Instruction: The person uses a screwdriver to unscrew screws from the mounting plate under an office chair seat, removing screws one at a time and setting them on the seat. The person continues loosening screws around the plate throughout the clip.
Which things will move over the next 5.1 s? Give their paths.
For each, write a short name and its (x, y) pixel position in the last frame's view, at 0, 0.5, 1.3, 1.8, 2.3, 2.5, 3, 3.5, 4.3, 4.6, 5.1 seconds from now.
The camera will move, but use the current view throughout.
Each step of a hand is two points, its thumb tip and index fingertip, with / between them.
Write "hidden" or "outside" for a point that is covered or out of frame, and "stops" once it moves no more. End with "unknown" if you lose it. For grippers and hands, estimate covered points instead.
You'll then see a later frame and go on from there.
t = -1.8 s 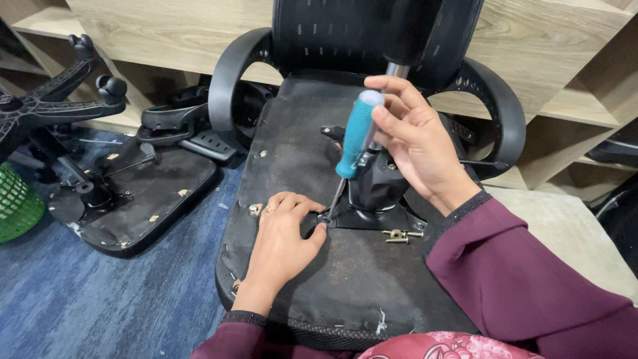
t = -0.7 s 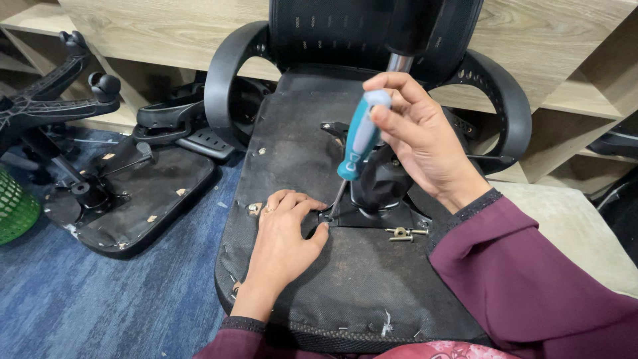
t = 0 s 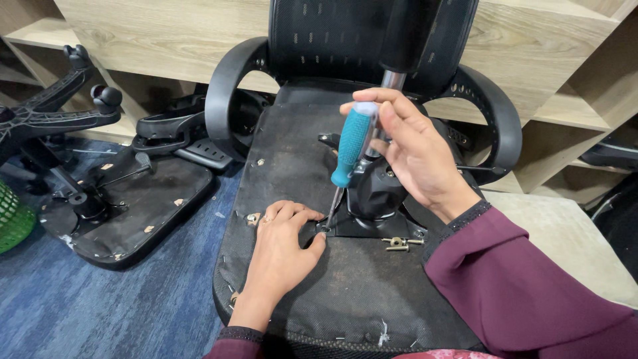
teal and grey screwdriver: (348, 161) (349, 162) (346, 159) (326, 144) (280, 144) (280, 144) (276, 149) (274, 150) (255, 150) stops
left hand: (321, 236)/(319, 220) (322, 236)/(319, 219) (253, 219)/(240, 185) (254, 219)/(247, 189) (253, 220)/(242, 189) (253, 218)/(243, 189) (255, 218)/(243, 190) (256, 217)/(244, 190) (257, 223)/(256, 196) stops
right hand: (382, 114)/(364, 100) (373, 119)/(359, 96) (372, 123)/(360, 94) (344, 100)/(332, 70) (304, 101)/(297, 74) (303, 105)/(296, 76) (298, 111)/(290, 83) (296, 113)/(287, 86) (265, 104)/(249, 89) (259, 112)/(255, 92) (271, 107)/(255, 87)

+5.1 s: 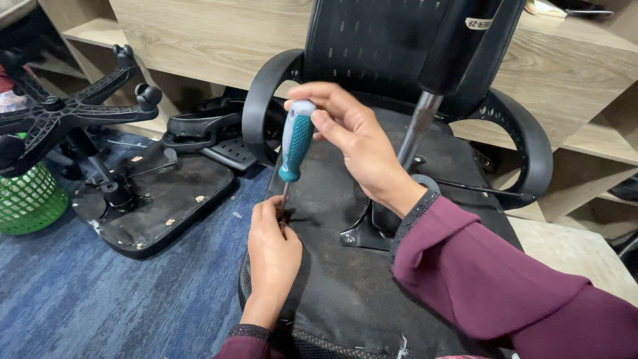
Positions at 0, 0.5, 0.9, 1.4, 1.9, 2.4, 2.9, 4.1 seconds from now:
right hand: (311, 118)/(298, 98) (295, 127)/(288, 102) (293, 130)/(289, 101) (304, 123)/(295, 95) (297, 125)/(286, 101) (297, 119)/(291, 98) (302, 123)/(298, 94) (291, 129)/(289, 97)

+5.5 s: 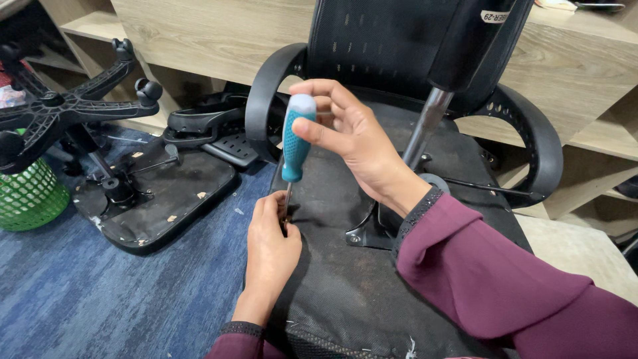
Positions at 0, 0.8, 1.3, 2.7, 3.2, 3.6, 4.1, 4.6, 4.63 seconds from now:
right hand: (299, 121)/(292, 89) (301, 111)/(296, 89) (310, 115)/(304, 86) (308, 111)/(300, 84) (303, 117)/(291, 92) (296, 121)/(286, 95) (298, 122)/(291, 98) (305, 111)/(293, 99) (307, 111)/(295, 99)

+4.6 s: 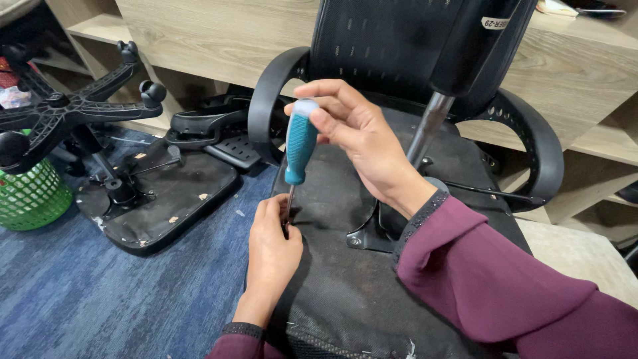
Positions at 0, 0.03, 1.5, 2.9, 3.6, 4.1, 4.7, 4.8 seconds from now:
teal and grey screwdriver: (297, 160) (298, 159) (299, 158) (358, 143) (477, 183) (521, 200) (545, 223) (543, 218)
brass-coloured screw: (286, 222) (286, 222) (288, 222) (281, 216) (336, 232) (378, 244) (433, 266) (438, 268)
left hand: (289, 226)/(287, 199) (289, 226)/(287, 199) (289, 226)/(286, 198) (286, 219)/(285, 198) (278, 200)/(279, 190) (372, 233)/(371, 215) (438, 276)/(444, 250) (443, 281)/(450, 250)
right hand: (309, 114)/(297, 103) (310, 115)/(298, 103) (315, 116)/(304, 92) (396, 81)/(386, 74) (528, 105)/(500, 101) (601, 134)/(565, 133) (606, 156)/(586, 166) (577, 171)/(566, 168)

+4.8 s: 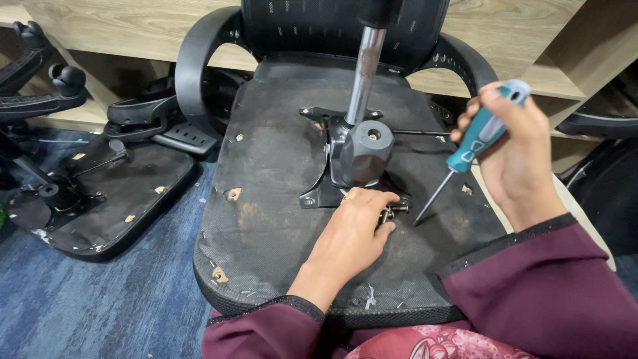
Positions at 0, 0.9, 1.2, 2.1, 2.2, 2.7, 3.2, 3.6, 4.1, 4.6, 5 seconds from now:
teal and grey screwdriver: (471, 150) (527, 123) (547, 72) (479, 87) (479, 86) (478, 85) stops
brass-coloured screw: (382, 214) hidden hidden (399, 207) stops
left hand: (390, 226)/(393, 196) (390, 227)/(405, 217) (402, 226)/(415, 201) (424, 131)/(414, 123) (410, 134)/(399, 133) (401, 136)/(399, 138) stops
right hand: (494, 97)/(486, 98) (565, 83)/(550, 93) (568, 41)/(573, 43) (482, 64)/(489, 63) (481, 64)/(488, 63) (477, 63)/(487, 64) (481, 63)/(500, 45) (488, 57)/(503, 30) (499, 41)/(507, 30) (513, 41)/(515, 28) (515, 36)/(508, 26)

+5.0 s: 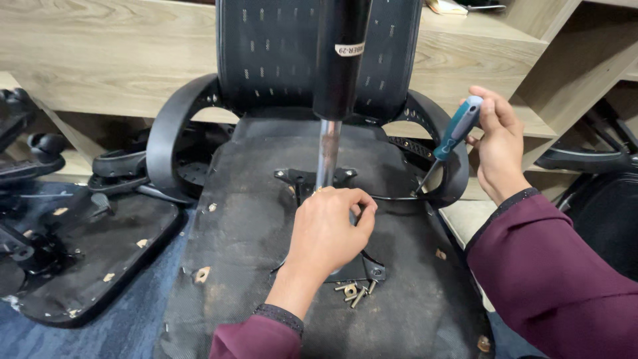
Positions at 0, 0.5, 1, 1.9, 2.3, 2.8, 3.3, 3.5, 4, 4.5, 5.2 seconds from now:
left hand: (368, 209)/(368, 208) (369, 209)/(368, 207) (397, 164)/(375, 177) (380, 38)/(335, 55) (362, 205)/(355, 207) stops
right hand: (480, 103)/(473, 93) (467, 108)/(475, 96) (472, 105)/(475, 95) (468, 109)/(472, 95) (469, 111)/(472, 94) (465, 105)/(467, 95) (458, 105)/(465, 94) (470, 104)/(474, 89) (465, 101)/(469, 89) (458, 99)/(465, 88) (459, 104)/(467, 89)

